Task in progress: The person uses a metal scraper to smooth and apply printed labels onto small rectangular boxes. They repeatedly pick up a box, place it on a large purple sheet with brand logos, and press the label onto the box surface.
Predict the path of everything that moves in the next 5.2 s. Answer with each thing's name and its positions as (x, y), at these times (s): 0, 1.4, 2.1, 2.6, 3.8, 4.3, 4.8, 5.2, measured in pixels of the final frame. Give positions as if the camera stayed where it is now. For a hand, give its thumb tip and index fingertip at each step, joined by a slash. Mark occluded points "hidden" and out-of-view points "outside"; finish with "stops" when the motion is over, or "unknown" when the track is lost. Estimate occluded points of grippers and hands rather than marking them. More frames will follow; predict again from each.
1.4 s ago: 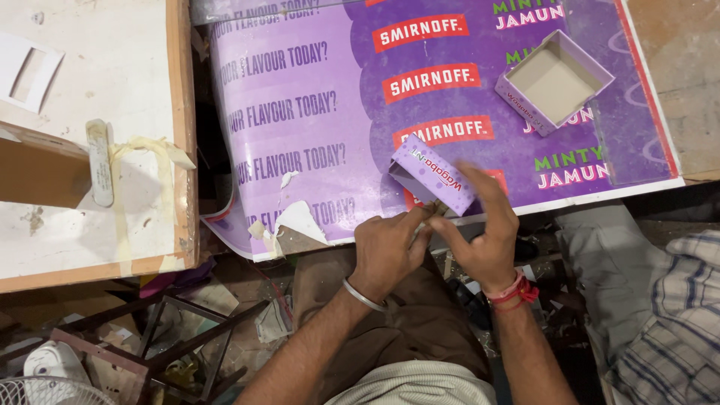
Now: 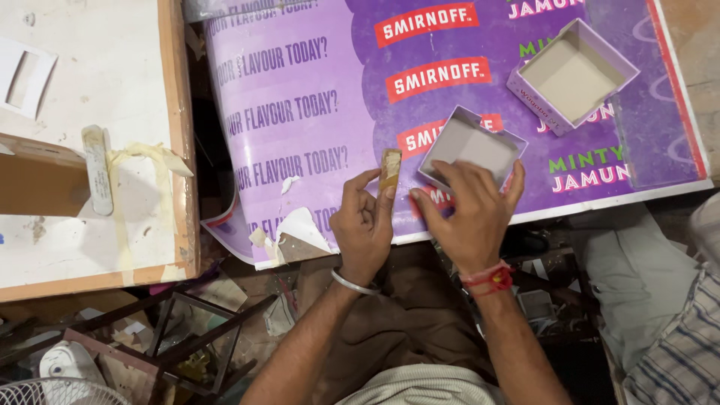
flat metal scraper: (389, 175) (385, 171) (382, 173) (380, 183) (369, 168) (360, 167) (366, 173) (371, 166)
small purple open box: (472, 153) (447, 158) (446, 166) (438, 182) (450, 196) (466, 263) outside hidden
small purple open box: (573, 77) (573, 77) (573, 77) (573, 77) (573, 77) (573, 77) (573, 77) (540, 97)
left hand: (389, 188)/(378, 171) (391, 185)/(381, 171) (388, 185)/(380, 169) (386, 191)/(379, 178) (380, 178)/(360, 162) (362, 173)/(345, 159) (365, 175)/(348, 162) (373, 171)/(364, 162)
right hand: (418, 191)/(436, 170) (409, 190)/(439, 198) (408, 204)/(430, 206) (463, 176)/(481, 144) (460, 156)/(451, 146) (461, 214)/(449, 212) (441, 131)/(501, 34) (484, 154)/(516, 130)

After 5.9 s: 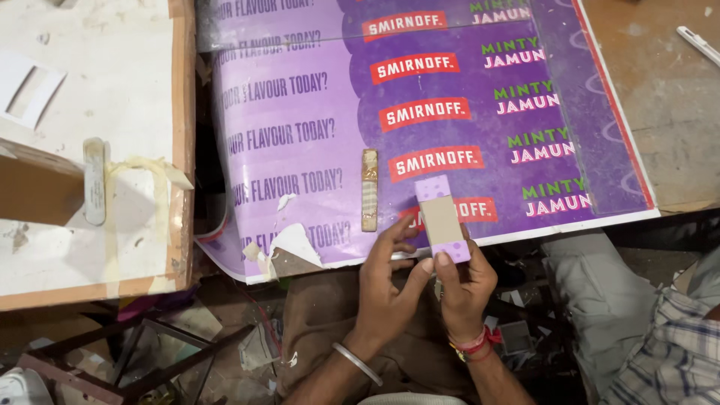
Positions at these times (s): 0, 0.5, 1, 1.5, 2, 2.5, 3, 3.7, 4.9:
flat metal scraper: (369, 190) (369, 190) (369, 190) (369, 190) (369, 190) (364, 164) (374, 163) (363, 160) (371, 159)
small purple open box: (442, 219) (436, 224) (447, 224) (434, 229) (428, 201) (435, 198) (432, 196) (437, 201) (440, 213)
left hand: (430, 265)/(408, 216) (445, 263)/(416, 226) (421, 251)/(426, 230) (434, 262)/(423, 249) (377, 191)/(359, 164) (378, 197)/(362, 167) (380, 190)/(368, 168) (373, 186)/(366, 167) (371, 187)/(369, 171)
right hand: (444, 253)/(445, 232) (481, 236)/(444, 250) (465, 245)/(440, 241) (458, 246)/(443, 250) (436, 243)/(438, 235) (456, 212)/(483, 172) (420, 169)/(424, 156) (437, 148)/(436, 144) (434, 179)/(431, 175)

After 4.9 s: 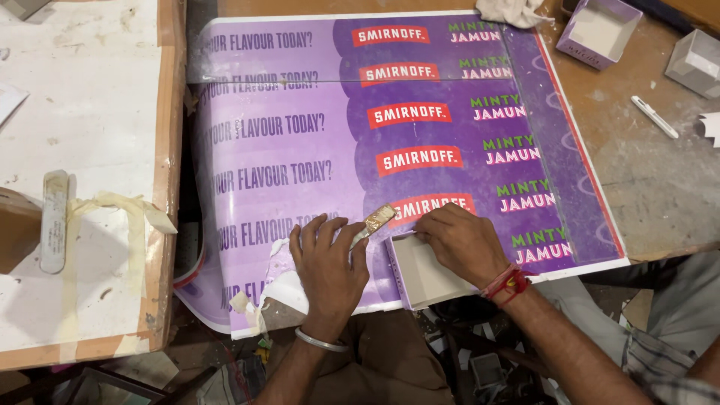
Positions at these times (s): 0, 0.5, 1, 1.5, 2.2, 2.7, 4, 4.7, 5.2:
flat metal scraper: (372, 224) (381, 220) (394, 233) (417, 258) (393, 249) (387, 254) (398, 275) (404, 275) (415, 280)
small purple open box: (431, 268) (428, 268) (438, 269) (441, 264) (432, 253) (416, 251) (409, 248) (416, 251) (412, 242)
left hand: (362, 241)/(360, 225) (360, 243)/(363, 220) (361, 246)/(373, 227) (387, 265)/(394, 248) (379, 252)/(378, 243) (387, 267)/(391, 250) (396, 272)/(397, 262) (397, 277)/(397, 269) (405, 304)/(409, 285)
right hand: (425, 233)/(422, 230) (422, 235)/(419, 231) (458, 298)/(498, 234) (449, 283)/(460, 241) (419, 243)/(412, 201) (403, 246)/(400, 221) (400, 242)/(396, 220) stops

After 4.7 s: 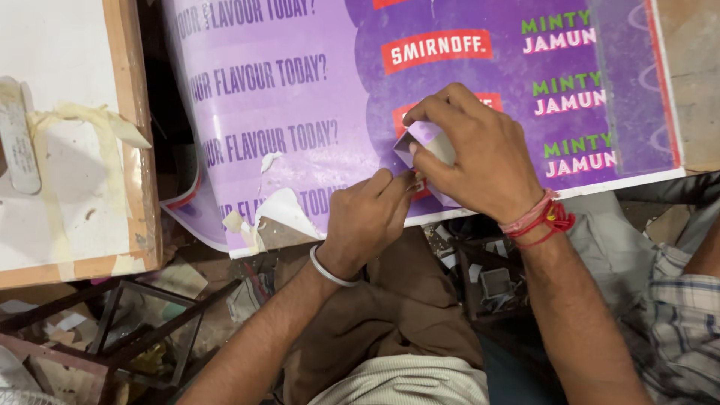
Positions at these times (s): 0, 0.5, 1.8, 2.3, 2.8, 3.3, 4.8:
flat metal scraper: (414, 183) (432, 192) (388, 157) (435, 191) (422, 200) (380, 167) (400, 189)
left hand: (409, 190)/(409, 181) (417, 220)/(423, 199) (381, 177)/(379, 157) (430, 217)/(438, 187) (418, 214)/(419, 191) (385, 178)/(384, 162) (401, 205)/(402, 185)
right hand: (415, 149)/(412, 120) (414, 144)/(412, 115) (451, 178)/(448, 141) (457, 168)/(462, 155) (433, 174)/(446, 159) (435, 167)/(442, 153) (462, 210)/(444, 150)

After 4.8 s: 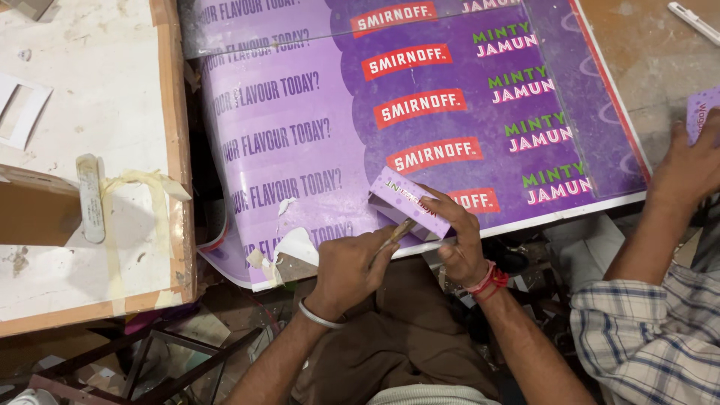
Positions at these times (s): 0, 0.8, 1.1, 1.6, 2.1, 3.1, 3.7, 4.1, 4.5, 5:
flat metal scraper: (395, 234) (392, 235) (385, 216) (394, 231) (327, 190) (339, 192) (349, 196) (347, 194) (350, 186) (321, 186)
small purple open box: (409, 206) (409, 205) (411, 205) (413, 203) (420, 194) (414, 194) (437, 195) (429, 173) (373, 206) (383, 201)
left hand: (396, 247)/(396, 230) (394, 241)/(391, 221) (379, 233)/(384, 212) (377, 252)/(383, 230) (330, 210)/(326, 195) (337, 204)/(331, 192) (344, 209)/(340, 195) (344, 210)/(339, 192) (343, 209)/(339, 188) (323, 199)/(316, 192)
right hand: (442, 248)/(425, 200) (417, 240)/(425, 202) (411, 227)/(428, 203) (418, 220)/(435, 201) (443, 199)/(472, 160) (420, 241)/(427, 223) (452, 213)/(477, 178) (466, 170)/(453, 140) (378, 233)/(370, 203) (385, 229)/(379, 204)

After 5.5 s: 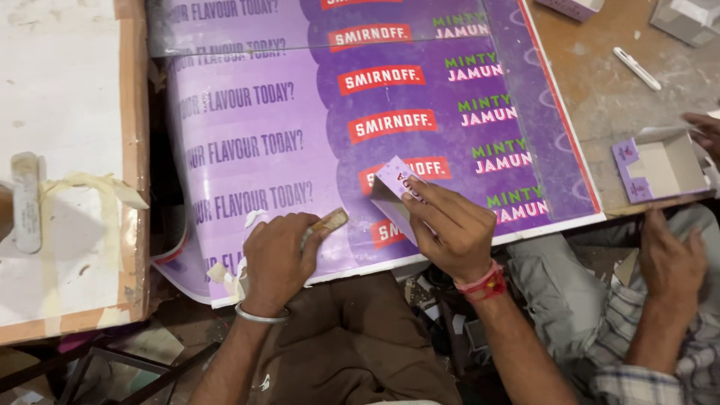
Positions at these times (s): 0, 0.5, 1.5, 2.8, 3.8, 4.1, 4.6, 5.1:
flat metal scraper: (325, 225) (373, 193) (367, 191) (372, 194) (316, 200) (315, 202) (374, 224) (365, 224)
small purple open box: (403, 198) (402, 191) (400, 196) (399, 193) (418, 229) (418, 226) (413, 190) (405, 228)
left hand: (323, 231)/(316, 223) (363, 210)/(370, 199) (367, 198)/(364, 196) (367, 221)/(377, 206) (319, 207)/(310, 198) (319, 210)/(308, 200) (351, 243)/(365, 222) (346, 241)/(361, 222)
right hand: (413, 208)/(406, 197) (416, 211)/(409, 192) (409, 214)/(408, 194) (405, 218)/(405, 192) (459, 208)/(444, 191) (461, 206)/(449, 191) (445, 201)/(459, 201) (427, 249)/(450, 251)

